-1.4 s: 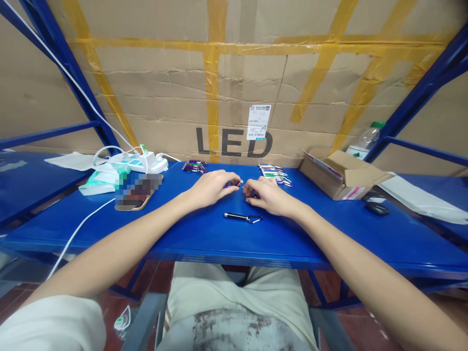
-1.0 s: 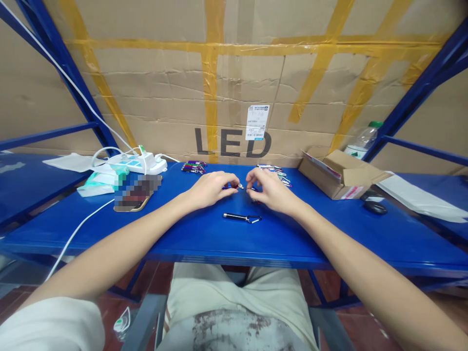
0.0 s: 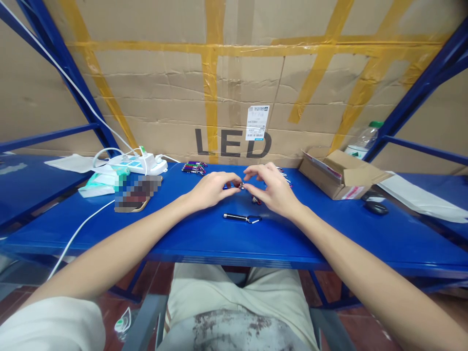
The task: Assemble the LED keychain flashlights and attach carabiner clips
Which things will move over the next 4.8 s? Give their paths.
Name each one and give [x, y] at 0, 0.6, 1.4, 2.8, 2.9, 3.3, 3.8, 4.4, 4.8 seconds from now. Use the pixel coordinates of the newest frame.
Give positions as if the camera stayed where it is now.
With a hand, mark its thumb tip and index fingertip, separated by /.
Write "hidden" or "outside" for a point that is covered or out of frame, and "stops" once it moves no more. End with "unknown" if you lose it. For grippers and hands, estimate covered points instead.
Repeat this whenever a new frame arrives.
right hand: [246, 184]/[243, 175] [252, 201]/[254, 202] [250, 200]/[252, 201] [249, 183]/[250, 185] [249, 183]/[250, 185] [249, 183]/[251, 187] [246, 187]/[249, 191] stops

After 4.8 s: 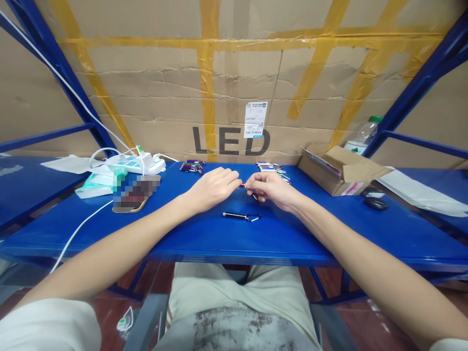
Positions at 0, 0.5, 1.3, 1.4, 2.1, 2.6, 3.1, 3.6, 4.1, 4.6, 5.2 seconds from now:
red carabiner clip: [255, 197] [255, 197] [255, 197] [255, 197] [255, 197] [255, 197] [252, 196] [246, 188] [243, 183] stops
right hand: [244, 186]/[248, 189] [242, 183]/[248, 186] [243, 186]/[249, 190] [243, 184]/[250, 190] [245, 185]/[248, 193] [244, 184]/[248, 189] [254, 197]/[256, 199] [249, 190]/[250, 192] [245, 189]/[244, 185] [247, 190]/[240, 190] [246, 186]/[243, 186]

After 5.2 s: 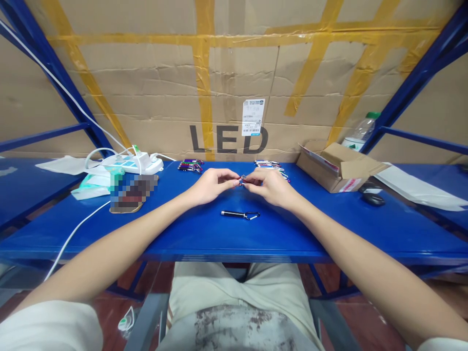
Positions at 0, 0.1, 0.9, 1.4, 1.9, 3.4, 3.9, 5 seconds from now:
red keychain flashlight: [237, 179] [237, 180] [236, 179] [235, 175] [235, 175] [233, 190] [235, 199] [237, 206]
red carabiner clip: [242, 179] [242, 180] [243, 178] [242, 173] [243, 174] [246, 188] [248, 198] [249, 206]
left hand: [243, 182]/[242, 180] [242, 181]/[241, 179] [242, 185]/[237, 181] [239, 178]/[237, 176] [238, 179]/[237, 178] [235, 192]/[237, 192] [234, 201]/[235, 200] [238, 209]/[234, 207]
right hand: [244, 184]/[241, 185] [245, 183]/[242, 184] [244, 179]/[241, 179] [246, 178]/[240, 177] [245, 178]/[244, 178] [248, 188]/[252, 189] [250, 199]/[255, 200] [251, 210]/[256, 206]

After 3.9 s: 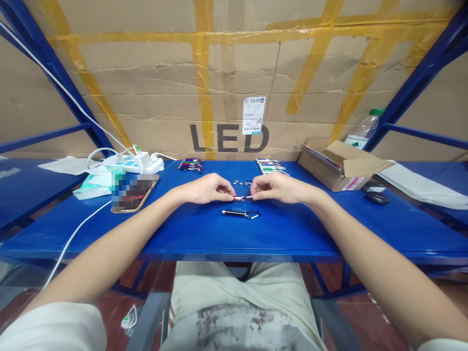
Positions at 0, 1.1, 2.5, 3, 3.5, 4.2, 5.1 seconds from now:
left hand: [235, 200]/[236, 199] [239, 208]/[235, 206] [223, 181]/[223, 179] [224, 180]/[224, 178] [227, 181]/[227, 179] [229, 180]/[229, 178] [229, 179]/[230, 176]
right hand: [251, 198]/[256, 199] [252, 210]/[257, 205] [241, 186]/[232, 184] [241, 190]/[239, 191] [243, 192]/[246, 193] stops

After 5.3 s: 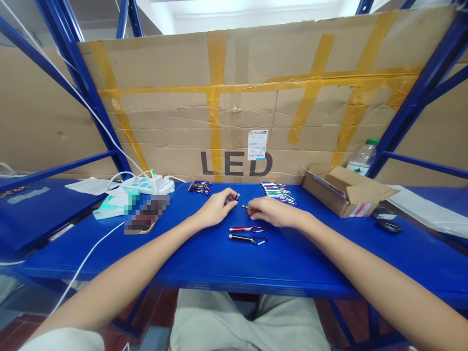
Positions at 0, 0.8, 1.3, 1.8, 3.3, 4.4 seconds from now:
right hand: [252, 217]/[251, 218] [251, 214]/[253, 218] [249, 212]/[251, 217] [254, 215]/[248, 215] [252, 201]/[250, 187] [249, 203]/[243, 188]

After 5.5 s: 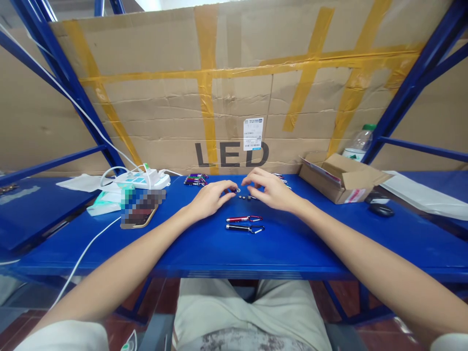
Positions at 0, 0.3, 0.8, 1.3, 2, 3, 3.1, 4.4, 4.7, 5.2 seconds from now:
blue keychain flashlight: [236, 191] [234, 195] [235, 201] [234, 197] [236, 202] [234, 205] [235, 204] [236, 198] stops
right hand: [249, 187]/[243, 188] [249, 190]/[245, 191] [247, 198]/[242, 201] [248, 196]/[245, 199] [248, 196]/[245, 199] [245, 198]/[243, 200] [246, 198]/[243, 200] [244, 200]/[241, 200] [245, 195]/[242, 195] [246, 194]/[242, 194]

